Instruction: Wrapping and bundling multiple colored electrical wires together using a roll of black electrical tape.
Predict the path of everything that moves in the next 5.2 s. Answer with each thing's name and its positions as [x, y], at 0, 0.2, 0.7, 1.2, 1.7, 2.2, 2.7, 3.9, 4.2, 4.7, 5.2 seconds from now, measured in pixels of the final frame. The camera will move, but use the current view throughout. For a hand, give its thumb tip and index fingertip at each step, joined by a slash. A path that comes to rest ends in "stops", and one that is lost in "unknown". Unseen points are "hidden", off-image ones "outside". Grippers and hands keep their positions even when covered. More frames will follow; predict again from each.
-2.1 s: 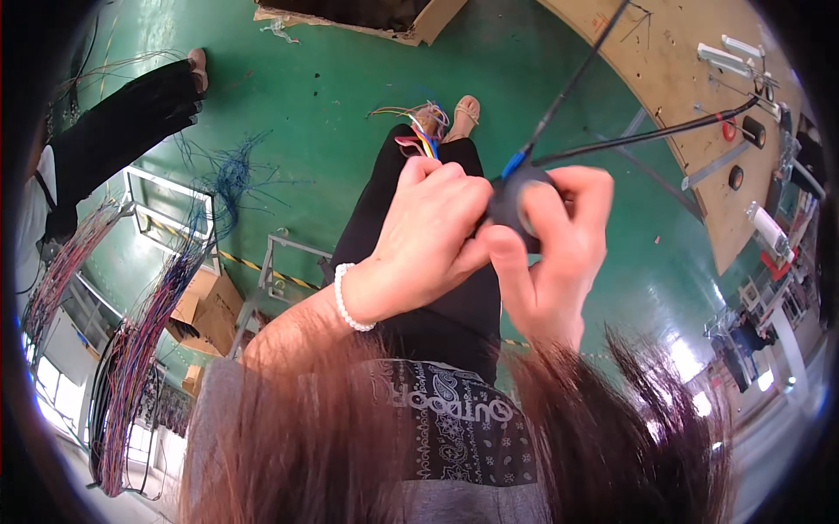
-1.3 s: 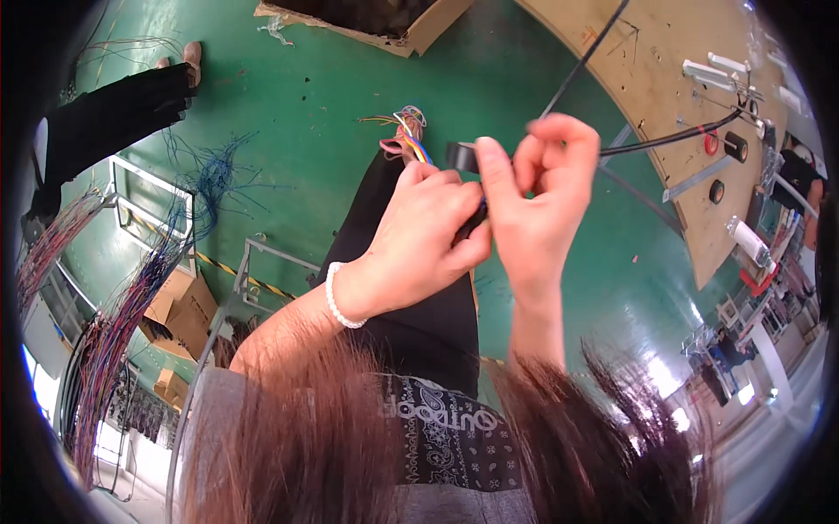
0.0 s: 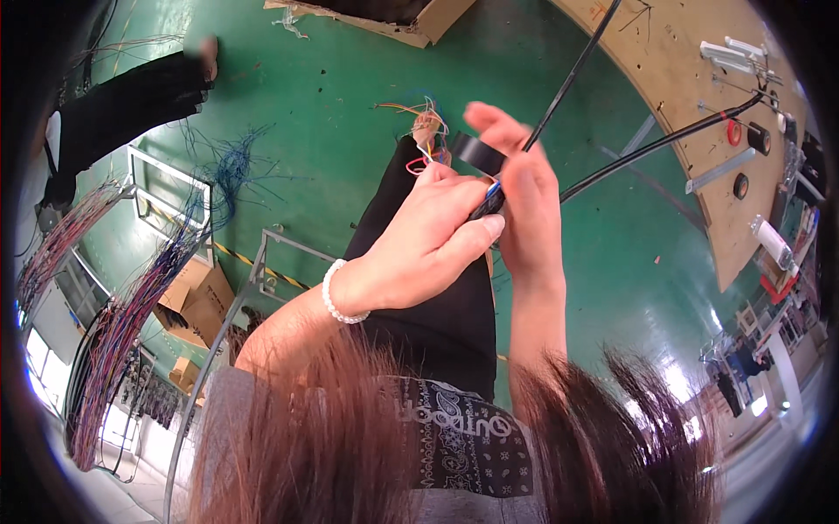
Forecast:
black electrical tape roll: [478, 155] [527, 212] [486, 137] [554, 147] [482, 138] [438, 133] [444, 129] [474, 145] [491, 174] [517, 206] [445, 117]
multicolored wire harness: [490, 199] [495, 201] [498, 195] [514, 193] [483, 165] [478, 155] [474, 152] [468, 156] [463, 150] [463, 151] [471, 161]
left hand: [490, 225]/[475, 226] [486, 224]/[469, 232] [480, 190]/[487, 227] [465, 180]/[525, 204] [483, 189]/[502, 191] [448, 182]/[485, 194] [465, 174]/[493, 172] [450, 158]/[471, 199] [441, 156]/[454, 199] [447, 165]/[447, 196] [453, 173]/[462, 204]
right hand: [512, 153]/[491, 129] [575, 214]/[521, 178] [524, 216]/[540, 173] [533, 224]/[545, 204] [544, 92]/[525, 80] [531, 77]/[500, 72] [527, 58]/[499, 52] [540, 152]/[543, 104] [506, 188]/[496, 185] [500, 231]/[520, 221] [478, 224]/[512, 199]

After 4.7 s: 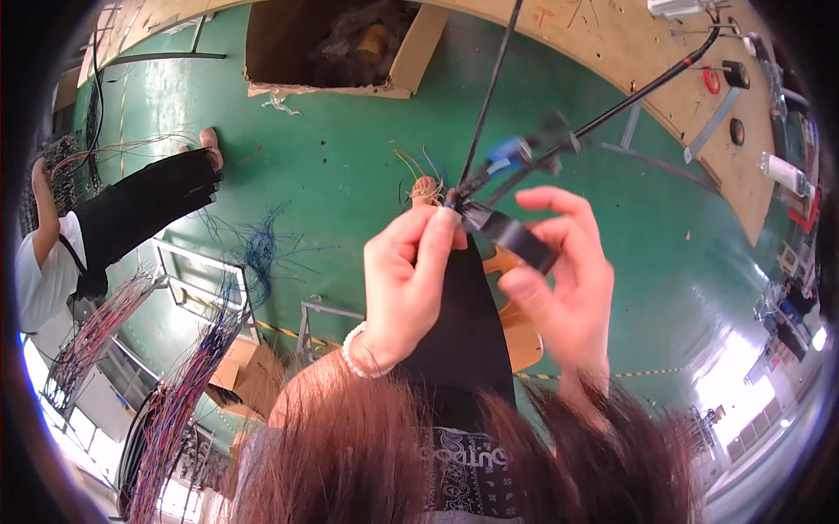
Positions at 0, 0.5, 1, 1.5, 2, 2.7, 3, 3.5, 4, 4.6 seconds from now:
black electrical tape roll: [519, 241] [433, 171] [448, 194] [508, 254] [459, 217] [438, 171] [445, 190] [471, 195] [455, 190] [443, 179]
multicolored wire harness: [460, 199] [468, 208] [479, 216] [482, 210] [497, 186] [478, 196] [494, 200] [500, 205] [488, 190] [474, 194]
left hand: [448, 216]/[456, 245] [453, 224]/[470, 250] [469, 223]/[481, 268] [467, 244]/[466, 222] [482, 253]/[493, 230] [444, 199]/[480, 259] [484, 192]/[443, 156] [478, 195]/[488, 187] [424, 214]/[443, 175] [460, 230]/[459, 201]
right hand: [507, 270]/[527, 254] [481, 270]/[504, 241] [501, 208]/[473, 192] [470, 314]/[515, 266] [493, 213]/[492, 144] [507, 143]/[510, 140] [513, 137]/[510, 140] [517, 142]/[518, 149] [501, 74]/[509, 124] [483, 47]/[506, 114]

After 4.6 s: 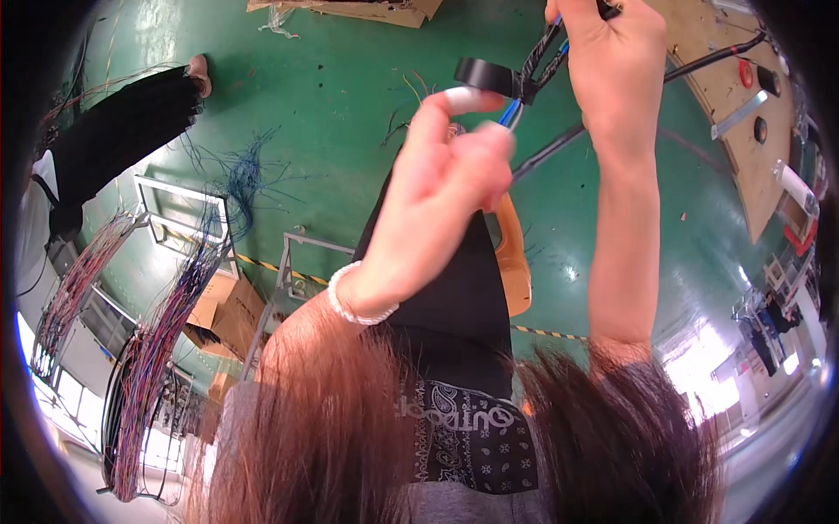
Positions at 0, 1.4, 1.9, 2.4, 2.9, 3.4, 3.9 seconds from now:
black electrical tape roll: [485, 76] [471, 107] [493, 111] [544, 137] [476, 102] [482, 95] [522, 119]
multicolored wire harness: [523, 94] [507, 136] [525, 119] [529, 115] [527, 118] [523, 111] [531, 128]
left hand: [502, 132]/[496, 106] [480, 157]/[488, 147] [496, 155]/[505, 160] [506, 136]/[499, 147] [514, 179]/[522, 183] [505, 173]/[526, 191] [508, 164]/[522, 200]
right hand: outside/[568, 20] [541, 191]/[524, 154] [534, 64]/[545, 25] [542, 162]/[541, 161] [618, 124]/[611, 98] [543, 17]/[518, 28] [566, 131]/[504, 110]

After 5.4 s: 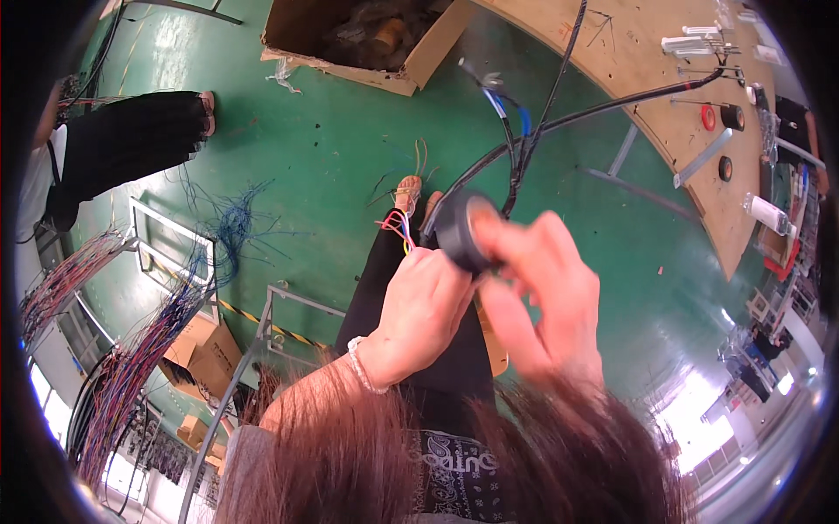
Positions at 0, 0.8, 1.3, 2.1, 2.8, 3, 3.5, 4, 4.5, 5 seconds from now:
black electrical tape roll: [469, 231] [472, 214] [463, 227] [454, 232] [441, 224] [427, 220] [447, 229] [510, 291] [475, 291] [427, 236]
multicolored wire harness: [509, 203] [511, 231] [522, 193] [502, 225] [475, 240] [457, 242] [470, 252] [500, 263] [501, 234] [477, 253]
left hand: [474, 283]/[472, 273] [484, 290]/[478, 282] [471, 288]/[474, 280] [473, 278]/[466, 272] [458, 260]/[449, 248] [460, 260]/[430, 250] [458, 268]/[452, 229] [493, 284]/[495, 260] [466, 304]/[460, 284] [457, 266]/[451, 315]
right hand: [477, 272]/[495, 227] [486, 228]/[500, 192] [475, 255]/[506, 222] [476, 226]/[485, 211] [489, 243]/[504, 197] [455, 282]/[467, 216] [499, 277]/[494, 259] [537, 288]/[546, 256] [467, 311]/[474, 281] [453, 242]/[452, 209]

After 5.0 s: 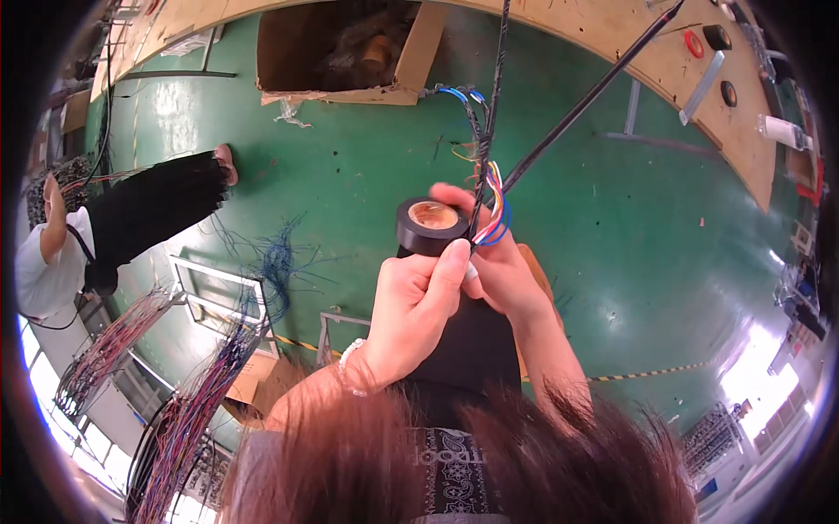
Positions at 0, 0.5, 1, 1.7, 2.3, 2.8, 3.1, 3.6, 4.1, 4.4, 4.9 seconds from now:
black electrical tape roll: [433, 227] [487, 282] [492, 260] [529, 231] [474, 224] [477, 235] [516, 212] [495, 211] [495, 214] [502, 269] [479, 239]
multicolored wire harness: [477, 229] [462, 235] [487, 205] [498, 217] [489, 239] [490, 248] [481, 242] [485, 254] [498, 257] [468, 238] [476, 254]
left hand: [459, 245]/[469, 294] [449, 262]/[439, 290] [468, 272]/[460, 272] [490, 274]/[477, 272] [481, 268]/[471, 288] [482, 258]/[452, 280] [471, 263]/[443, 275] [485, 264]/[456, 300] [495, 273]/[464, 306] [459, 273]/[437, 278] [475, 273]/[454, 285]
right hand: [457, 227]/[450, 196] [495, 293]/[496, 283] [512, 296]/[497, 268] [554, 245]/[540, 230] [541, 236]/[530, 226] [464, 281]/[474, 198] [581, 281]/[510, 243] [514, 270]/[530, 153] [486, 259]/[515, 168] [525, 327]/[477, 265] [508, 244]/[474, 194]

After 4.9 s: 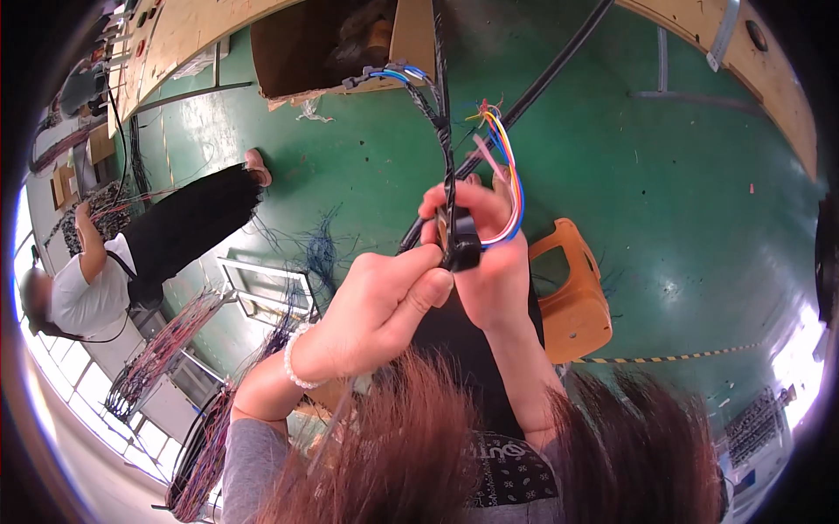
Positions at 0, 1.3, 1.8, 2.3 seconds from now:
black electrical tape roll: [459, 236] hidden outside outside
multicolored wire harness: [452, 255] [483, 175] outside [474, 274]
left hand: [448, 279]/[428, 291] [491, 233]/[473, 237] outside/[451, 5] [391, 227]/[418, 234]
right hand: [477, 245]/[447, 185] outside unknown

